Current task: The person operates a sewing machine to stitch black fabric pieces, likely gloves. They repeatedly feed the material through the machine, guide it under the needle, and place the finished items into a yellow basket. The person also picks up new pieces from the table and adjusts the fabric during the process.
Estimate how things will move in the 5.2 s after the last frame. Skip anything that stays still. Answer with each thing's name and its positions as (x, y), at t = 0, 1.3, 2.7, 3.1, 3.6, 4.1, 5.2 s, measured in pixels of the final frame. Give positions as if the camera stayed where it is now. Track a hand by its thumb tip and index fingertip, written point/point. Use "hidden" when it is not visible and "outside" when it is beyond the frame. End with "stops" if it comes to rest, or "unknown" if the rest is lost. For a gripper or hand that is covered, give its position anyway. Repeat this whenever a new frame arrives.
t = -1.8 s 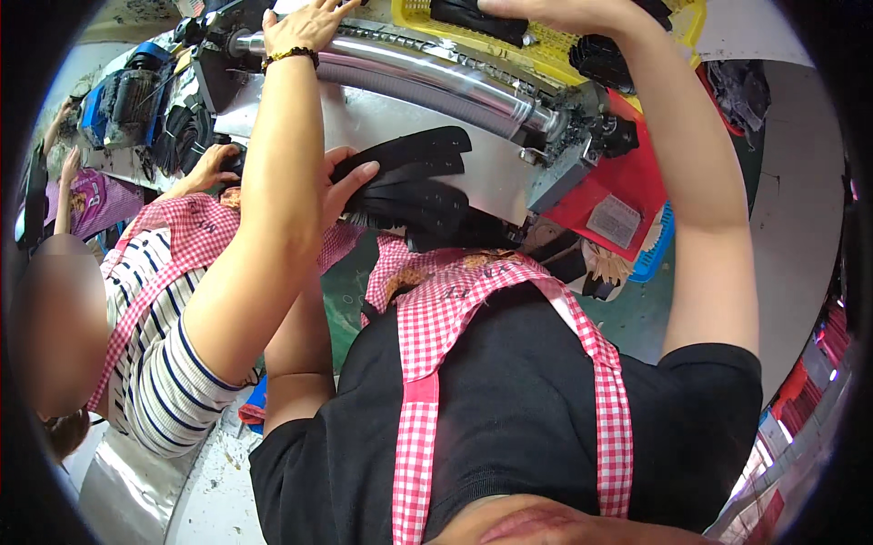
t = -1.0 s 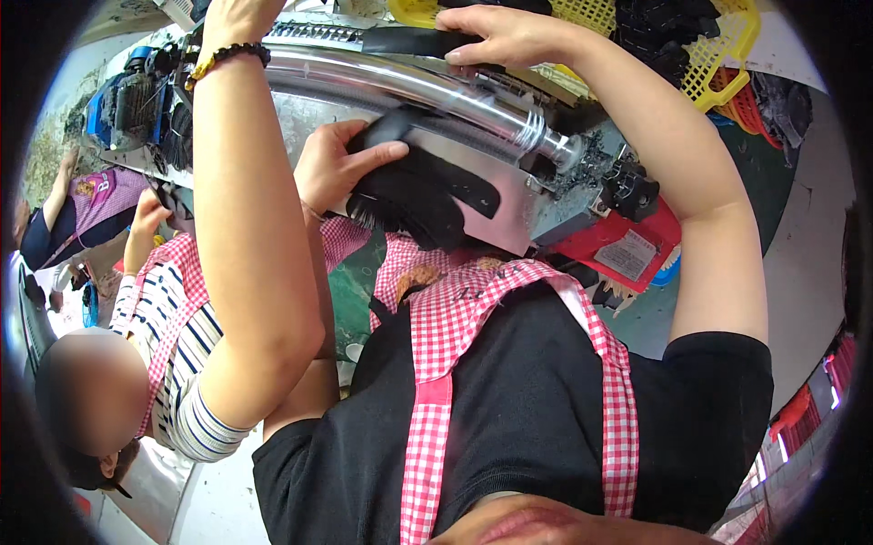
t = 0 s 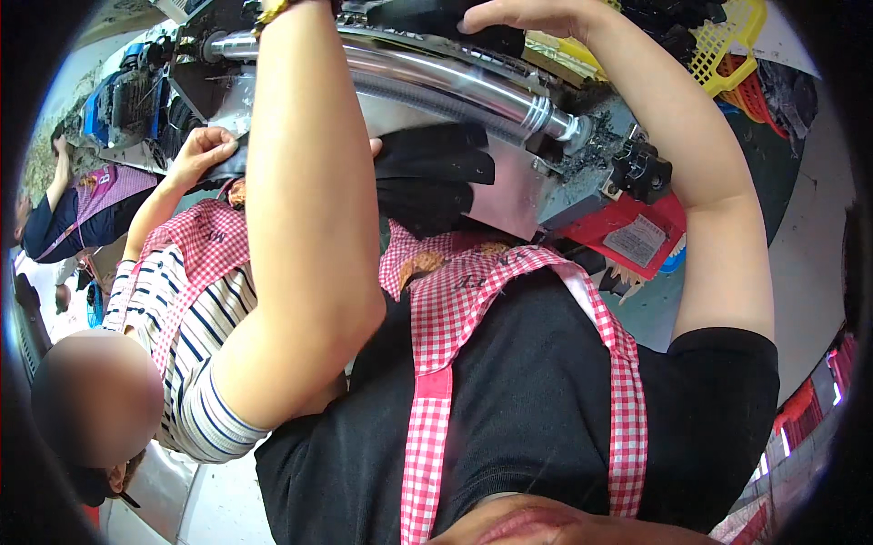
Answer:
bundle of black fabric strips: (443, 19) (447, 36) outside outside hidden hidden hidden
stack of wide black fabric pieces: hidden hidden hidden hidden (478, 217) (507, 194) (487, 188)
left hand: (363, 178)/(364, 165) (358, 202)/(358, 184) (347, 174)/(347, 160) (362, 211)/(361, 190) (399, 221)/(398, 208) (478, 193)/(482, 172) (440, 139)/(439, 128)
right hand: (463, 35)/(453, 32) (471, 59)/(451, 47) outside outside (754, 161)/(758, 144) (563, 255)/(564, 234) (525, 192)/(527, 177)

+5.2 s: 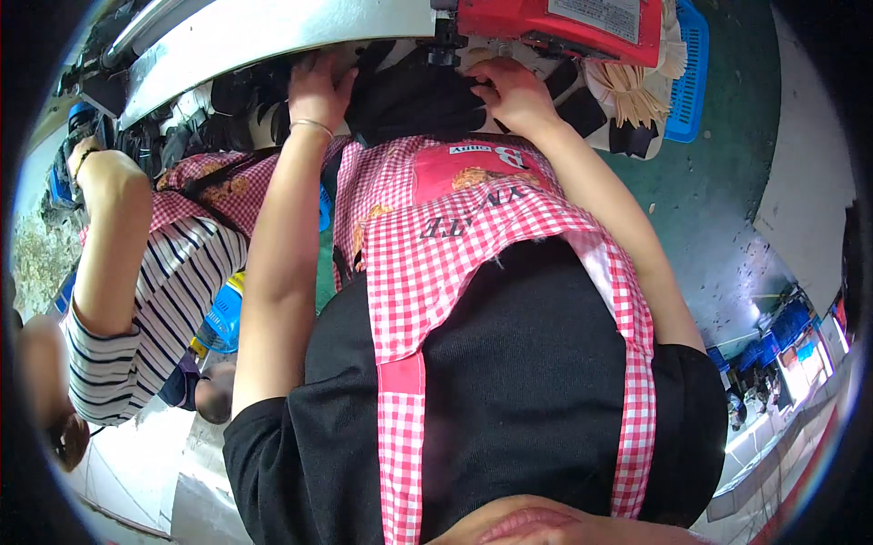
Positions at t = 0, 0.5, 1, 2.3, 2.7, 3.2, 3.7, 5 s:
left hand: (350, 68)/(345, 57) (406, 138)/(410, 125) (413, 121)/(420, 85) (375, 100)/(381, 93) (395, 107)/(380, 99) (424, 155)/(421, 136) (400, 101)/(377, 69) (372, 88)/(357, 71)
right hand: (476, 94)/(473, 76) (482, 131)/(480, 118) (463, 90)/(454, 70) (456, 86)/(456, 69) (445, 111)/(442, 94) (455, 132)/(454, 120) (439, 70)/(448, 50) (430, 72)/(440, 48)

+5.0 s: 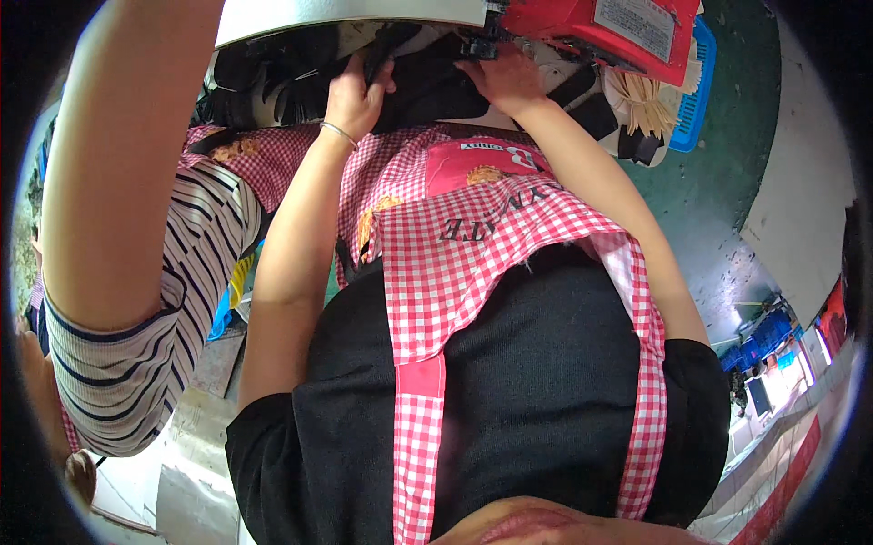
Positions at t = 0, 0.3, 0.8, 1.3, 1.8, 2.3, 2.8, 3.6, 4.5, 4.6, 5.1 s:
stack of wide black fabric pieces: (427, 84) (445, 80) (448, 79) (435, 85) (407, 84) (414, 152) (403, 171) (378, 155) (383, 97) (379, 92) (386, 98)
left hand: (397, 73)/(381, 55) (433, 91)/(407, 55) (436, 91)/(418, 57) (423, 79)/(418, 63) (398, 112)/(400, 106) (443, 186)/(451, 172) (391, 209)/(371, 151) (328, 165)/(321, 143) (352, 106)/(354, 70) (346, 104)/(345, 70) (349, 111)/(344, 79)
right hand: (457, 64)/(467, 42) (461, 61)/(469, 40) (473, 50)/(466, 38) (454, 71)/(457, 58) (467, 88)/(475, 57) (428, 156)/(405, 80) (412, 121)/(416, 122) unknown

